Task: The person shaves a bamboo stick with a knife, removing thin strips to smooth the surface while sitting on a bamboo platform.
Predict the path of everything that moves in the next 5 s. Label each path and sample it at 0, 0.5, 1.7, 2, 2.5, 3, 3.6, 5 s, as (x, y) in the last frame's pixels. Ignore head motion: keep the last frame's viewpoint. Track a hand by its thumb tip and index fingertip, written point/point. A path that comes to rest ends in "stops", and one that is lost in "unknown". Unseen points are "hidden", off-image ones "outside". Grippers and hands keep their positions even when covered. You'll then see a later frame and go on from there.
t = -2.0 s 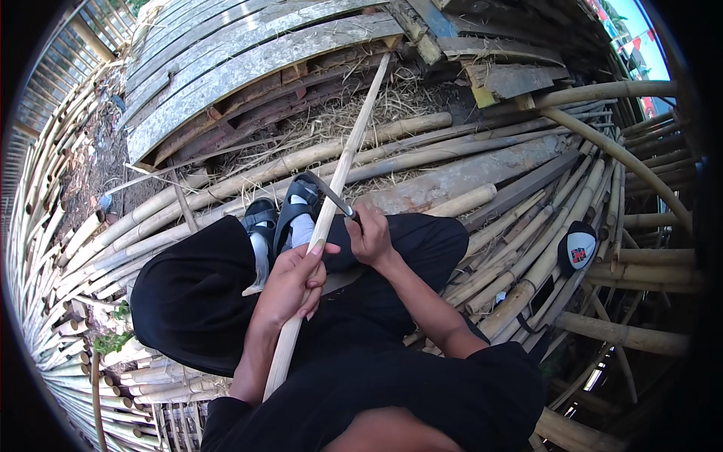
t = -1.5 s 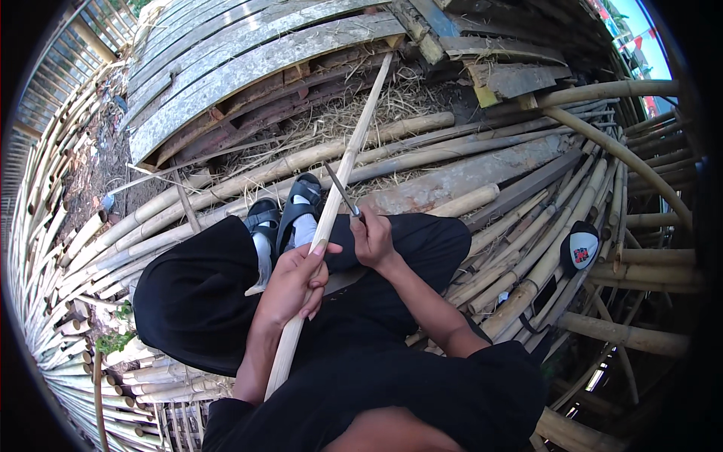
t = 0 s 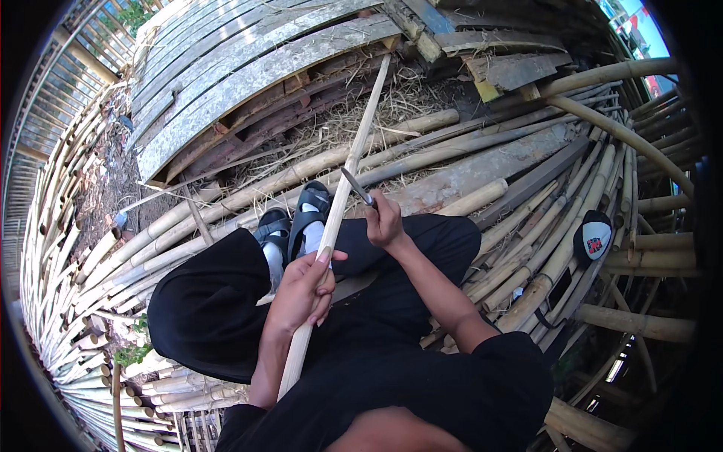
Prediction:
long flat bamboo strip: (337, 210) (336, 209) (339, 209) (338, 209) (338, 208) (339, 199) (342, 195) (337, 252)
black-handled knife: (361, 192) (384, 179) (372, 164) (364, 165) (401, 126) (382, 131) (369, 134) (375, 147)
left hand: (323, 253)/(346, 261) (323, 253)/(345, 261) (327, 251)/(348, 260) (326, 254)/(347, 263) (324, 253)/(345, 262) (318, 262)/(334, 270) (333, 249)/(326, 250) (334, 260)/(344, 266)
right hand: (368, 192)/(369, 193) (385, 186)/(381, 196) (380, 177)/(381, 181) (376, 176)/(381, 182) (404, 137)/(404, 150) (379, 130)/(366, 147) (351, 151)/(362, 161) (365, 158)/(349, 164)

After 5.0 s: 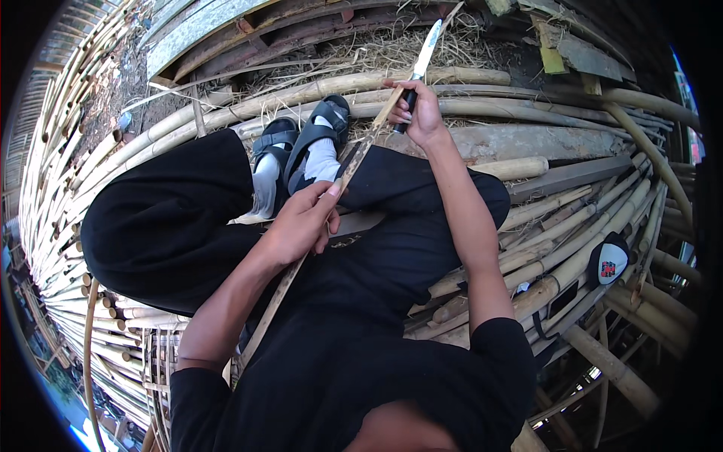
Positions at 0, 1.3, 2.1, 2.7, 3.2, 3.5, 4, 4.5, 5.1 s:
long flat bamboo strip: (343, 179) (382, 139) (402, 141) (399, 149) (402, 145) (403, 146) (399, 150) (405, 151) (408, 146)
black-handled knife: (419, 72) (442, 50) (452, 72) (403, 175) (396, 205) (420, 181) (456, 114) (427, 166) (429, 169)
left hand: (338, 186)/(348, 197) (347, 202)/(346, 225) (369, 199)/(373, 221) (377, 195)/(387, 219) (382, 195)/(389, 215) (376, 195)/(386, 220) (378, 191)/(387, 215) (384, 197)/(392, 220) (390, 198)/(397, 225)
right hand: (404, 82)/(383, 84) (425, 54)/(429, 69) (449, 66)/(439, 74) (414, 195)/(422, 198) (412, 214)/(424, 216) (428, 191)/(437, 193) (458, 137)/(466, 149) (422, 174)/(440, 191) (416, 177)/(432, 194)

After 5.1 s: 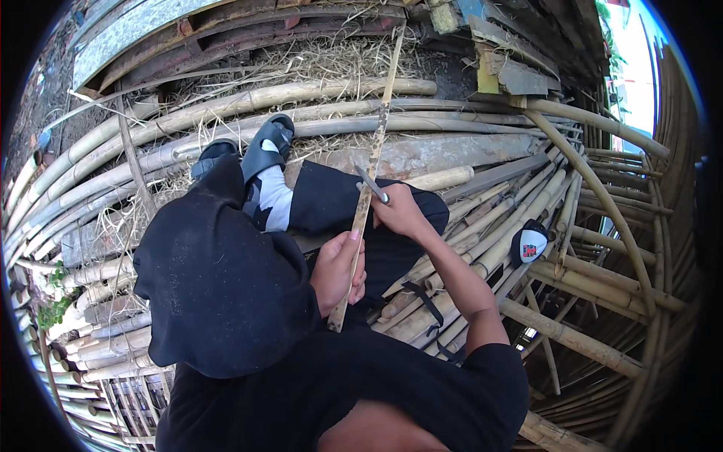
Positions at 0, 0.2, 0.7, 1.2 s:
black-handled knife: (376, 190) (376, 189) (378, 164) (367, 176)
right hand: (366, 198)/(378, 212) (367, 197)/(379, 206) (377, 175)/(386, 185) (370, 186)/(380, 193)

